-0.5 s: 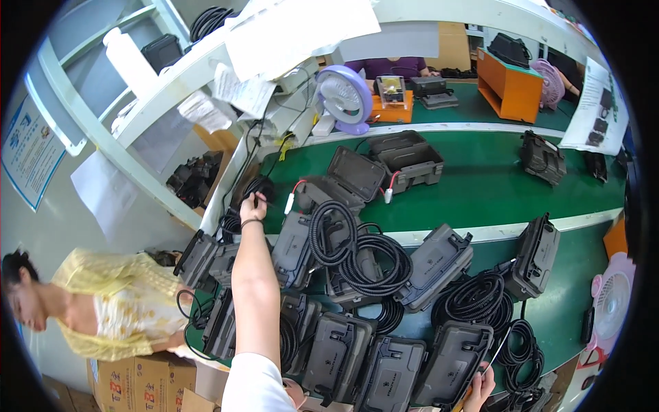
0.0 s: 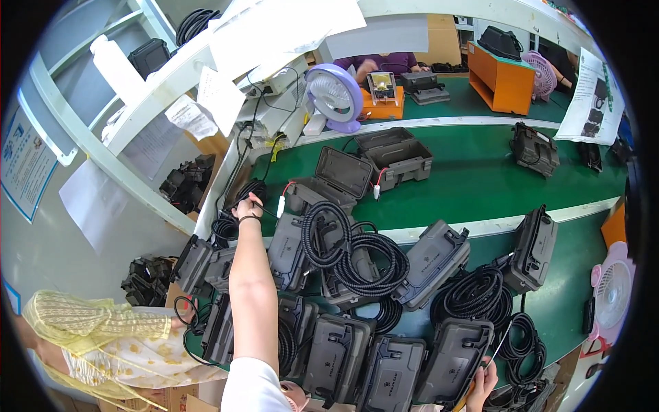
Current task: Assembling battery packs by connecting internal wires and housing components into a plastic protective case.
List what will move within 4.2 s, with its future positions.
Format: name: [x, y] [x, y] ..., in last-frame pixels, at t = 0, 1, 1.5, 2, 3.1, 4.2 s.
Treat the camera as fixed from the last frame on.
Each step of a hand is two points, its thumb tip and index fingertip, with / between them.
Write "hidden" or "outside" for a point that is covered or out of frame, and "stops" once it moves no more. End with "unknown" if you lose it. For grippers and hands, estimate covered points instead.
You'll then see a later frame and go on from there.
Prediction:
dark gray hinged plastic case with red wire: [327, 185] [331, 186] [321, 158] [409, 168] [580, 269] [578, 274]
dark gray hinged plastic case with red wire: [394, 158] [394, 158] [394, 158] [394, 158] [394, 158] [429, 149]
screwdriver with orange handle: [481, 371] [476, 378] [472, 373] [470, 375] [537, 382] [545, 376]
coiled black cable: [250, 193] [306, 154] [303, 140] [403, 109] [578, 240] [581, 247]
left hand: [246, 197]/[238, 197] [312, 197]/[316, 179] [298, 187]/[299, 169] [367, 203]/[387, 173] [581, 287]/[588, 254] [430, 153]/[411, 144]
right hand: [481, 366]/[480, 361] [481, 365]/[480, 356] [473, 362]/[473, 352] [477, 361]/[475, 350] [546, 372]/[547, 366] [553, 363]/[553, 355]

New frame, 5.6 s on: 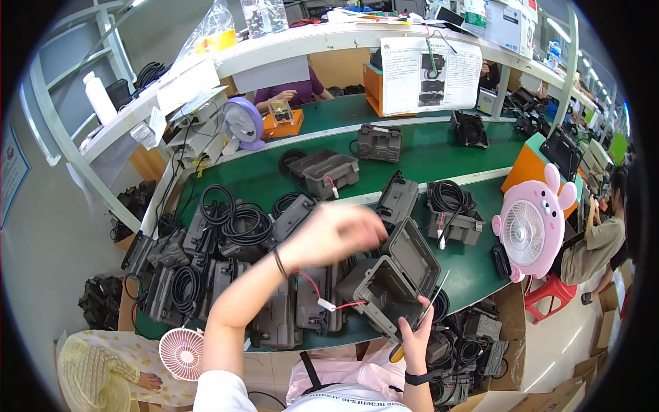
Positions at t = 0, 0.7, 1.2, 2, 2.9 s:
dark gray hinged plastic case with red wire: [392, 285] [384, 281] [389, 282] [426, 318] [426, 308]
screwdriver with orange handle: [417, 324] [407, 322] [412, 321] [458, 343] [461, 335]
coiled black cable: [290, 203] [280, 186] [277, 180] [349, 225] [346, 238]
left hand: [364, 244]/[368, 233] [273, 209]/[270, 210] [265, 162]/[259, 175] [347, 248]/[338, 247] [365, 367]/[387, 358]
right hand: [398, 318]/[416, 296] [390, 321]/[407, 300] [396, 317]/[411, 297] [441, 341]/[456, 319] [444, 331]/[459, 313]

